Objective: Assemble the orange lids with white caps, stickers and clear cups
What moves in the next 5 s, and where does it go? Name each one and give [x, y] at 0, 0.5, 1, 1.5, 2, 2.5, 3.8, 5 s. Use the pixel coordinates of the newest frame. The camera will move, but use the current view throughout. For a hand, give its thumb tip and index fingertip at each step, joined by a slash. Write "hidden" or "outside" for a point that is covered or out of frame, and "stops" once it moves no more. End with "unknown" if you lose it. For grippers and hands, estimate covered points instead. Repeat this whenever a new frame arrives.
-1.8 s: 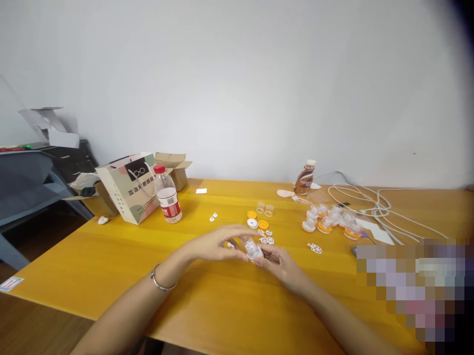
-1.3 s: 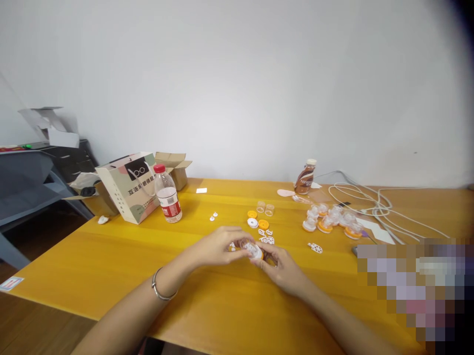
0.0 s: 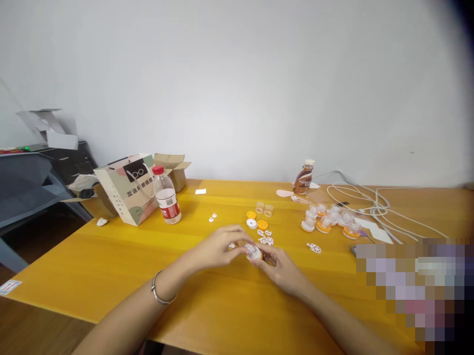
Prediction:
clear cup case with orange and white lid: [254, 252] [255, 252] [255, 255] [254, 259] [259, 256] [255, 254] [262, 261] [264, 263]
left hand: [248, 249]/[256, 246] [251, 248]/[257, 248] [252, 254]/[254, 249] [250, 254]/[260, 253] [247, 235]/[262, 237] [253, 243]/[265, 235] [260, 259]/[261, 254] [258, 262]/[258, 255]
right hand: [252, 257]/[245, 253] [252, 257]/[247, 254] [253, 260]/[248, 257] [255, 263]/[250, 264] [267, 254]/[256, 260] [262, 251]/[253, 253] [264, 250]/[264, 272] [262, 249]/[264, 270]

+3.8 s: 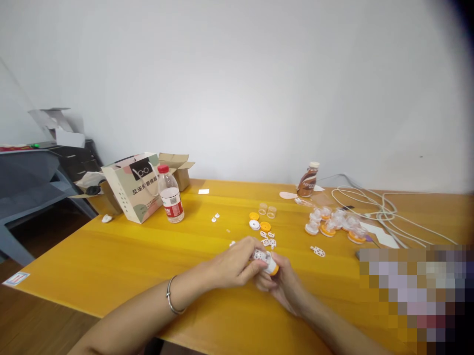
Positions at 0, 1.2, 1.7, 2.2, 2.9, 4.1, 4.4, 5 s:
clear cup case with orange and white lid: [266, 262] [268, 264] [262, 272] [267, 259] [273, 243] [271, 247] [274, 248] [261, 251]
left hand: [264, 260]/[265, 255] [262, 263]/[261, 256] [255, 261]/[256, 265] [270, 262]/[265, 259] [269, 232]/[278, 222] [277, 233]/[286, 225] [283, 234]/[284, 228] [276, 239]/[268, 230]

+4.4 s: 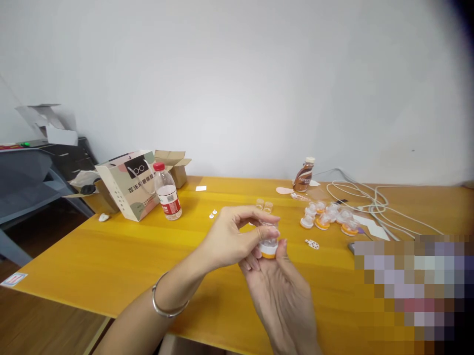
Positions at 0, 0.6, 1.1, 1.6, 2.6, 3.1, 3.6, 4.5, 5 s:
clear cup case with orange and white lid: [269, 243] [257, 246] [260, 244] [260, 245] [262, 245] [264, 243] [265, 248] [265, 252] [263, 254]
left hand: [278, 229]/[279, 223] [271, 234]/[264, 226] [268, 243]/[270, 233] [262, 239]/[263, 230] [262, 240]/[256, 230] [264, 243]/[265, 234] [269, 243]/[271, 235] [265, 256]/[279, 242] [261, 254]/[276, 243]
right hand: [276, 236]/[275, 239] [267, 241]/[262, 236] [269, 241]/[261, 238] [271, 246]/[266, 241] [274, 245]/[267, 239] [273, 245]/[266, 239] [275, 247]/[266, 245] [278, 248]/[267, 248] [275, 250]/[268, 250]

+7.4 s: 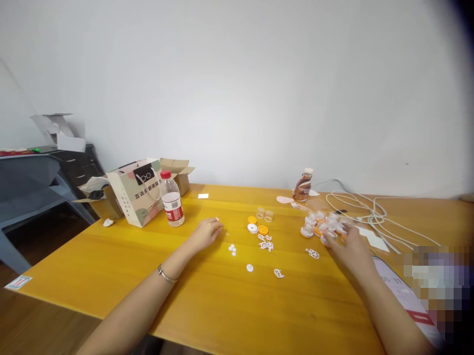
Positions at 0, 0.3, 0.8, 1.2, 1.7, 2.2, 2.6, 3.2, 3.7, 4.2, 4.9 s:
round white cap: [253, 228] [253, 228] [253, 228] [253, 228] [251, 227] [248, 244] [249, 265] stops
small white plastic stem piece: hidden hidden [218, 225] [219, 226] [218, 226] [218, 227] [236, 250] [249, 264] [249, 263] hidden hidden
left hand: [222, 229]/[226, 229] [221, 233]/[228, 235] [227, 233]/[224, 236] [223, 230]/[222, 231] [224, 232]/[222, 232] [224, 231]/[221, 233] [239, 252]/[237, 251] [249, 269]/[246, 269] [252, 267]/[250, 266] [251, 268]/[248, 266] [250, 263]/[249, 262]

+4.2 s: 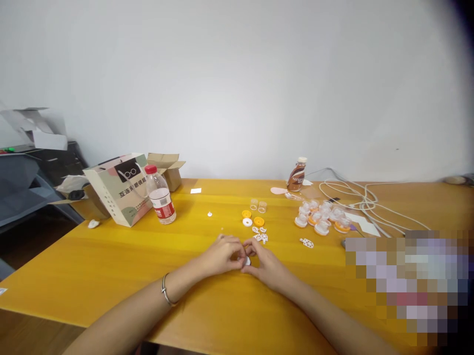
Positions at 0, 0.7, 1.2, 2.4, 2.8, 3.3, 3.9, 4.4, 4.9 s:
round white cap: [247, 260] [245, 257] [246, 243] [246, 243] [247, 244] [250, 241] [249, 245] [246, 249] [241, 255]
tiny white gear: hidden hidden [223, 243] [242, 243] hidden hidden hidden hidden hidden
tiny white gear: [228, 244] [228, 244] [228, 244] [228, 244] [228, 244] [228, 244] [231, 239] [238, 239] [243, 251]
left hand: [245, 262]/[242, 260] [244, 257]/[242, 256] [224, 243]/[225, 240] [240, 250]/[237, 252] [237, 256]/[242, 254] [225, 242]/[233, 240] [229, 241]/[227, 241] [238, 242]/[241, 240] [246, 249]/[247, 251]
right hand: [243, 269]/[241, 251] [241, 264]/[242, 251] [248, 243]/[249, 237] [247, 248]/[246, 237] [248, 247]/[248, 238] [251, 243]/[251, 235] [250, 247]/[249, 236] [247, 251]/[250, 241] [243, 256]/[249, 245]

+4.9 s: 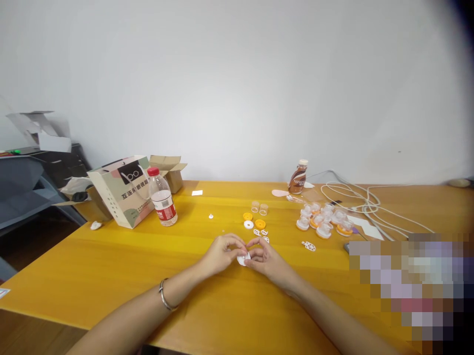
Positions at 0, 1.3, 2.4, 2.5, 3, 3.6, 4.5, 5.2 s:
round white cap: [243, 258] [246, 249] [251, 242] [252, 242] [251, 248] [250, 252] stops
round orange lid: [248, 216] [248, 216] [241, 235] [244, 237] [246, 245] [246, 250] stops
left hand: [247, 252]/[248, 254] [239, 229]/[238, 233] [240, 240]/[244, 229] [245, 243]/[247, 230] [248, 251]/[251, 240] [249, 256]/[253, 245] [242, 253]/[248, 242] [244, 259]/[250, 246]
right hand: [244, 259]/[250, 248] [247, 257]/[249, 243] [251, 248]/[252, 236] [250, 249]/[252, 237] [251, 252]/[251, 242] [249, 258]/[247, 245] stops

